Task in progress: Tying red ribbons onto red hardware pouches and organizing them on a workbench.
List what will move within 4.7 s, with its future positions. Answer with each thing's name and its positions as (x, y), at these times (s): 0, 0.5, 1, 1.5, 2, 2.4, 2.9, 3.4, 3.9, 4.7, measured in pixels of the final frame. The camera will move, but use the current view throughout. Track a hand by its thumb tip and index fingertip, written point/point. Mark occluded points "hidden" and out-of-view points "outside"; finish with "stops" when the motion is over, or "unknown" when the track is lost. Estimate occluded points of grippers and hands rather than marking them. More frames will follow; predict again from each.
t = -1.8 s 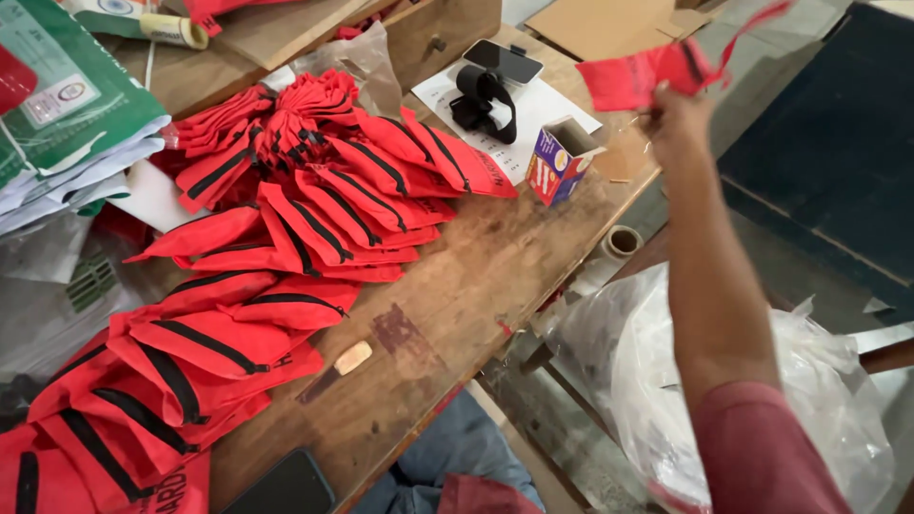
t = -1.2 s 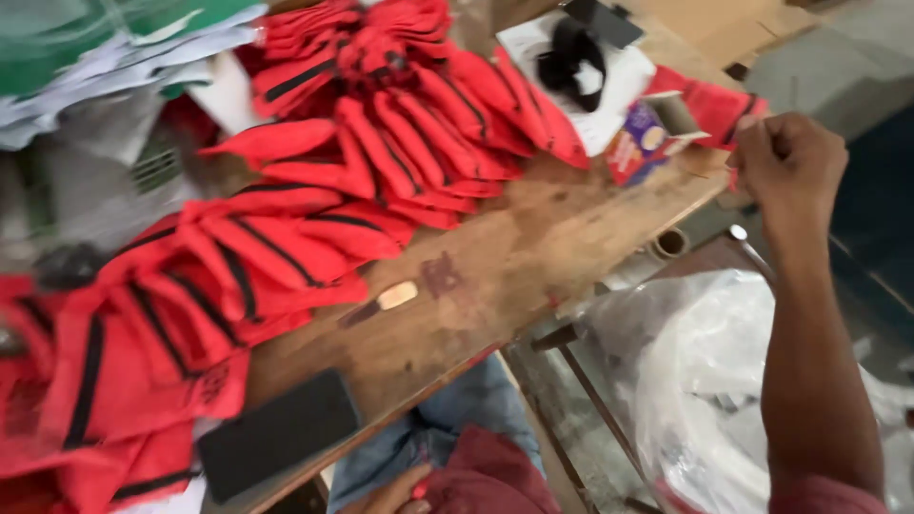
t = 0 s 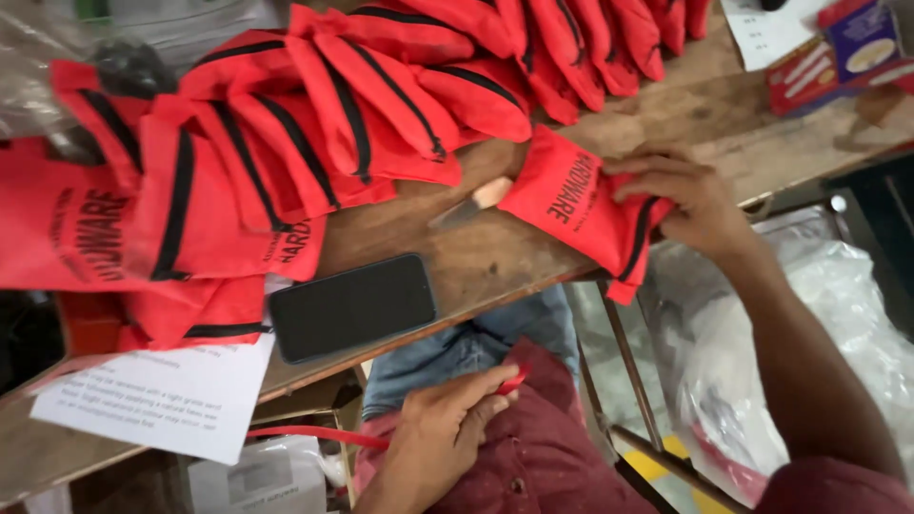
red zippered hardware pouch: (586, 204) (578, 196) (578, 196) (558, 214) (564, 216) (568, 207) (565, 217) (560, 218) (566, 220) (557, 220)
long red ribbon: (350, 437) (427, 402) (540, 407) (557, 353) (620, 285) (419, 366) (425, 369) (426, 374) (446, 386) (442, 388)
left hand: (504, 402)/(510, 370) (557, 359)/(548, 305) (567, 332)/(546, 274) (577, 297)/(538, 265) (592, 312)/(554, 293) (582, 316)/(589, 286) (579, 324)/(581, 310) (578, 308)/(561, 296) (572, 309)/(566, 301) (568, 312)/(557, 299)
right hand: (658, 220)/(618, 183) (634, 310)/(616, 291) (627, 364)/(611, 378) (646, 329)/(635, 340) (635, 284)/(616, 285) (633, 281)/(613, 286) (633, 279)/(615, 282) (630, 288)/(612, 290) (596, 354)/(588, 375) (588, 326)/(603, 305)

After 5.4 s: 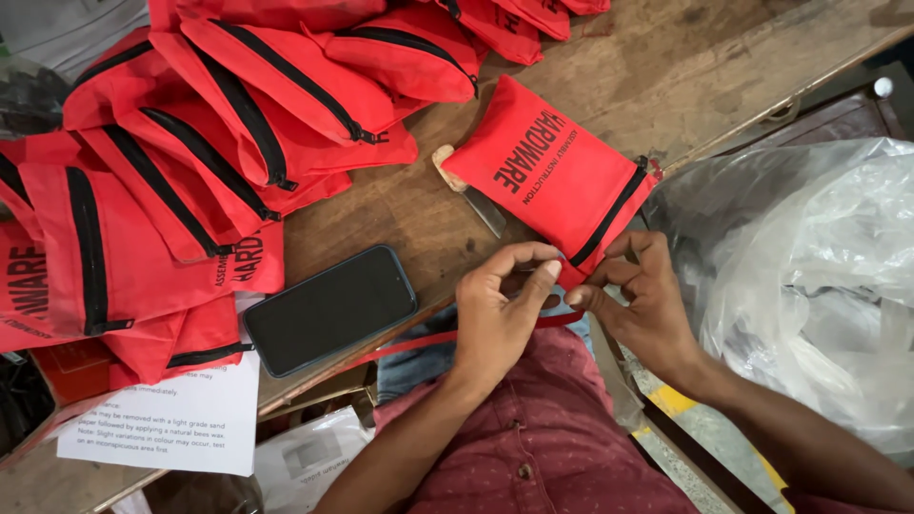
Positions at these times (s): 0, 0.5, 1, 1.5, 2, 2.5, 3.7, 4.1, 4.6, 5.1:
red zippered hardware pouch: (551, 174) (554, 167) (564, 153) (560, 232) (536, 272) (465, 354) (461, 308) (511, 316) (516, 311) (488, 300)
long red ribbon: (436, 338) (434, 347) (423, 343) (412, 367) (349, 382) (329, 394) (336, 392) (341, 379) (332, 406) (341, 425)
left hand: (552, 264)/(555, 253) (565, 290)/(555, 270) (567, 295)/(579, 291) (594, 337)/(601, 340) (539, 400)/(536, 389) (511, 404)/(527, 407) (532, 379)/(552, 370) (531, 362)/(514, 351) (513, 345)/(505, 341) (512, 342)/(530, 344)
right hand: (569, 298)/(586, 292) (574, 290)/(569, 260) (600, 273)/(587, 251) (611, 321)/(611, 310) (599, 388)/(597, 364) (565, 393)/(559, 386) (531, 359)/(521, 339) (527, 322)/(527, 316) (518, 313)/(519, 316) (533, 358)/(537, 327)

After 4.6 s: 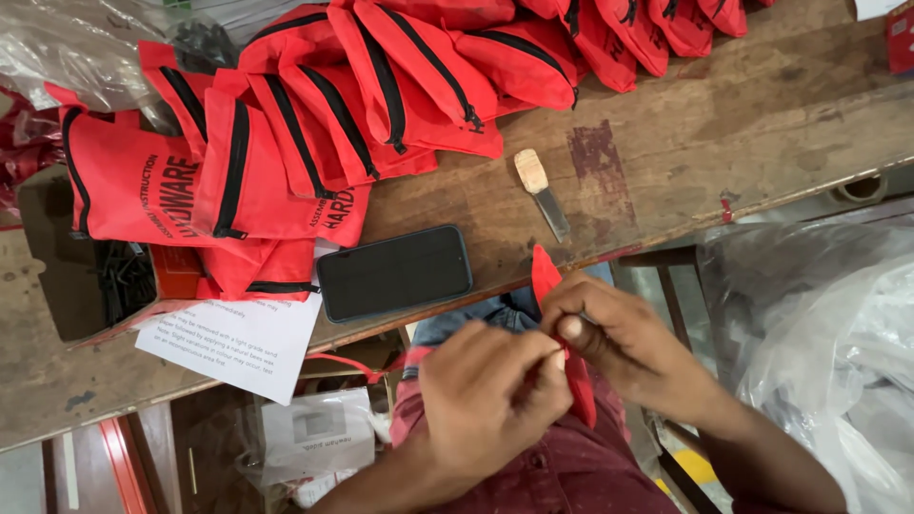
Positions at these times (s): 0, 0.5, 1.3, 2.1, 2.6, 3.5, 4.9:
red zippered hardware pouch: (560, 321) (531, 309) (485, 320) (504, 310) (497, 314) (544, 302) (726, 125)
long red ribbon: (374, 374) (381, 393) (379, 402) (382, 356) (386, 347) (381, 386) (570, 310)
left hand: (554, 352)/(548, 345) (553, 348)/(569, 355) (545, 340)/(570, 350) (559, 359)/(557, 339) (553, 343)/(550, 334) (541, 329)/(553, 332) (544, 334)/(547, 328)
right hand: (560, 326)/(559, 329) (570, 368)/(582, 337) (589, 362)/(585, 365) (573, 325)/(564, 320) (564, 326)/(557, 333) (574, 336)/(576, 320) (716, 226)/(697, 166)

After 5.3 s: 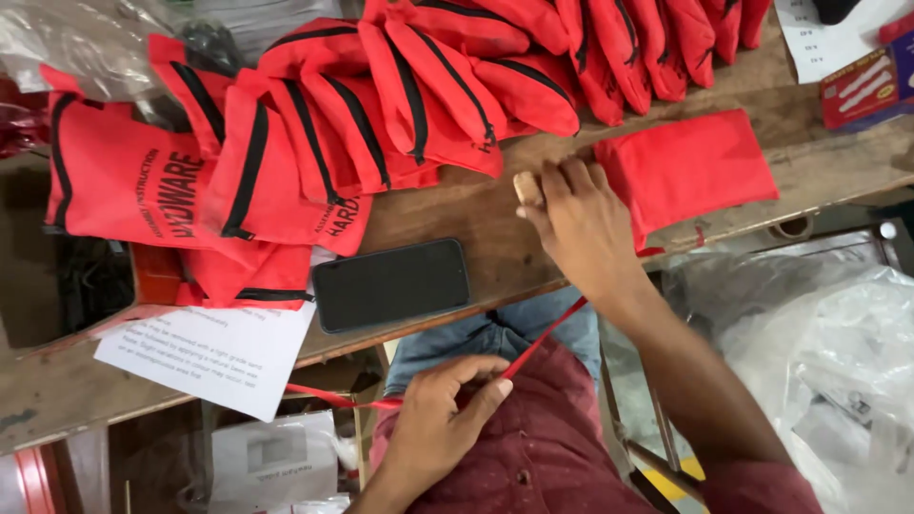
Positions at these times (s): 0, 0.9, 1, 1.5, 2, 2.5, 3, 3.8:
long red ribbon: (521, 360) (516, 376) (523, 379) (564, 388) (609, 397) (580, 353) (578, 350) (434, 397)
small knife with pale wooden handle: (531, 193) (674, 279) (673, 328) (564, 406) (591, 408) (617, 364) (622, 359) (640, 251)
left hand: (505, 383)/(501, 363) (499, 396)/(496, 395) (506, 395)/(508, 398) (534, 414)/(529, 411) (585, 468)/(631, 366) (583, 385)/(579, 366) (599, 373)/(575, 359) (454, 418)/(438, 352)
right hand: (522, 212)/(536, 174) (702, 282)/(702, 268) (707, 347)/(703, 328) (595, 419)/(574, 433) (611, 428)/(596, 415) (634, 386)/(620, 364) (636, 384)/(620, 365) (653, 269)/(649, 250)

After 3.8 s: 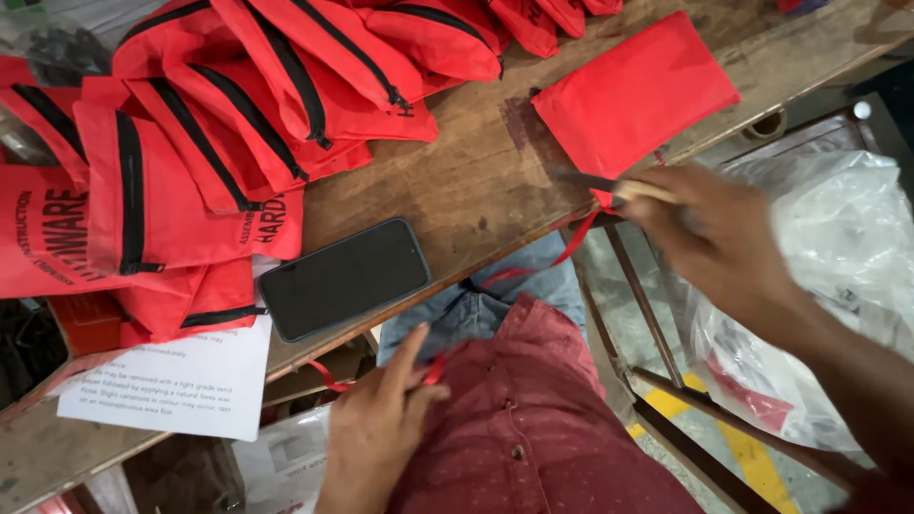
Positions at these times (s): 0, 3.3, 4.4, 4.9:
red zippered hardware pouch: hidden (666, 116) (501, 147) (494, 145)
long red ribbon: (426, 374) (340, 353) (382, 334) (402, 351)
small knife with pale wooden handle: (617, 187) (493, 60) stops
left hand: (450, 391)/(423, 328) (469, 344)/(466, 333) (534, 310)/(499, 253) (536, 243)/(511, 215)
right hand: (634, 205)/(628, 184) (780, 128)/(748, 81) (567, 299)/(548, 289) (596, 294)/(580, 307)

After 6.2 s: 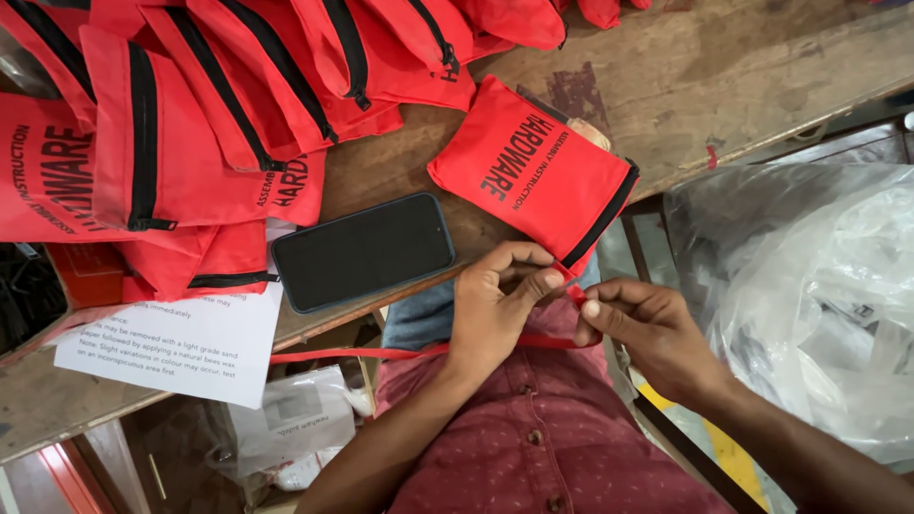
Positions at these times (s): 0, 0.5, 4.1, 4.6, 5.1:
red zippered hardware pouch: (534, 173) (534, 173) (582, 186) (545, 189) (537, 184)
left hand: (557, 273)/(547, 260) (555, 284)/(550, 267) (569, 259)/(571, 243) (564, 292)/(565, 275) (564, 285)/(567, 272)

